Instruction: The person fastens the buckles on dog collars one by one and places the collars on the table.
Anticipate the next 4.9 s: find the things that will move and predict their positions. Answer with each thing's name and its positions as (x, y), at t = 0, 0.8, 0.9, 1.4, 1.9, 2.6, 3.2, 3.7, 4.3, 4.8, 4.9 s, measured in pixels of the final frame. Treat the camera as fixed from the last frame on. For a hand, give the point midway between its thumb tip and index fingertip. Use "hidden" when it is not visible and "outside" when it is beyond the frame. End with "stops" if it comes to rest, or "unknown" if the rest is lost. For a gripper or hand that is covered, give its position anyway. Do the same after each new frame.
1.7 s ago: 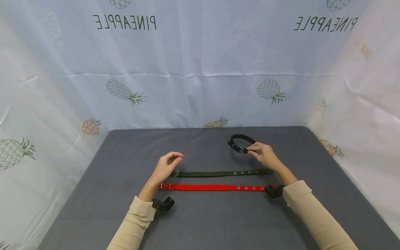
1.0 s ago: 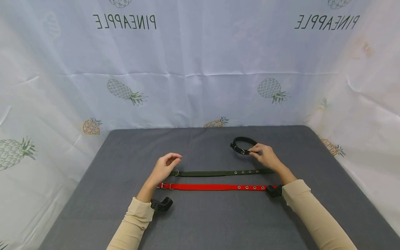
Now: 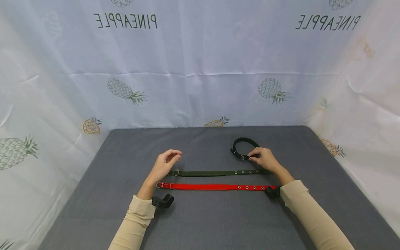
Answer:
left hand: (180, 157) (179, 156) (178, 156) (175, 154) (168, 158) (166, 167) (167, 173) (167, 175) (165, 171) (162, 168) (161, 167)
right hand: (250, 159) (250, 161) (250, 160) (257, 159) (265, 165) (267, 171) (270, 174) (269, 175) (269, 173) (269, 168) (269, 167)

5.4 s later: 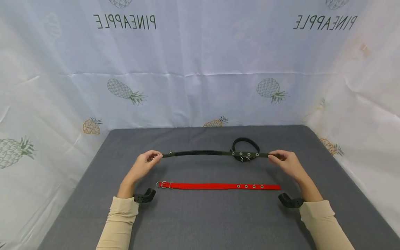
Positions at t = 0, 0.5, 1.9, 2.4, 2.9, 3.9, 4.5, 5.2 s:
olive green dog collar: (214, 153) (215, 147) (213, 159) (215, 161) (214, 163) (216, 163) (215, 158) (214, 159)
left hand: (160, 159) (163, 152) (180, 146) (187, 145) (194, 146) (202, 150) (205, 154) (207, 157)
right hand: (271, 158) (273, 150) (250, 141) (240, 143) (229, 145) (219, 149) (219, 154) (217, 157)

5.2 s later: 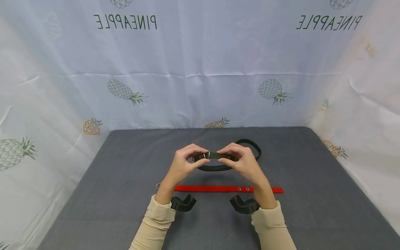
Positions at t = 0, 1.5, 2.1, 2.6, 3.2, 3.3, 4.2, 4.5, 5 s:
right hand: (218, 159) (215, 155) (215, 157) (212, 157) (214, 154) (214, 154) (211, 157) stops

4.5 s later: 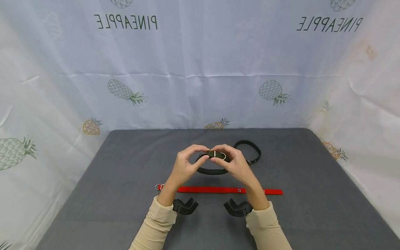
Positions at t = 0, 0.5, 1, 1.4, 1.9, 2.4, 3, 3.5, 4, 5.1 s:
left hand: (209, 156) (207, 155) (206, 153) (205, 153) (204, 152) (198, 148) (193, 145) (194, 145) (209, 152) (210, 158)

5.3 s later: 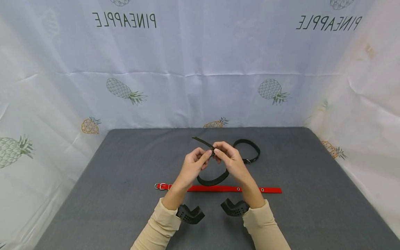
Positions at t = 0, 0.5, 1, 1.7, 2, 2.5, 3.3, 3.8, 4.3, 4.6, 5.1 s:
olive green dog collar: (213, 167) (212, 166) (211, 165) (211, 162) (209, 160) (209, 158) (206, 156) (206, 157) (206, 158) stops
right hand: (213, 151) (213, 151) (215, 152) (220, 149) (221, 147) (220, 152) (220, 156) (218, 157) (216, 156) (219, 151) (219, 157)

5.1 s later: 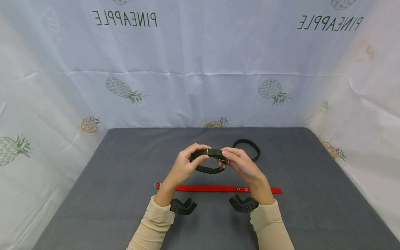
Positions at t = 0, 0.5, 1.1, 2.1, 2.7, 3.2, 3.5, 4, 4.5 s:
olive green dog collar: (208, 160) (208, 160) (210, 161) (207, 156) (207, 155) (209, 153) (210, 150) (210, 146) (209, 145)
left hand: (210, 155) (210, 155) (210, 155) (201, 147) (199, 148) (189, 149) (184, 151) (178, 153) (177, 155)
right hand: (220, 157) (218, 157) (219, 156) (224, 156) (222, 154) (221, 152) (222, 151) (219, 148) (215, 149)

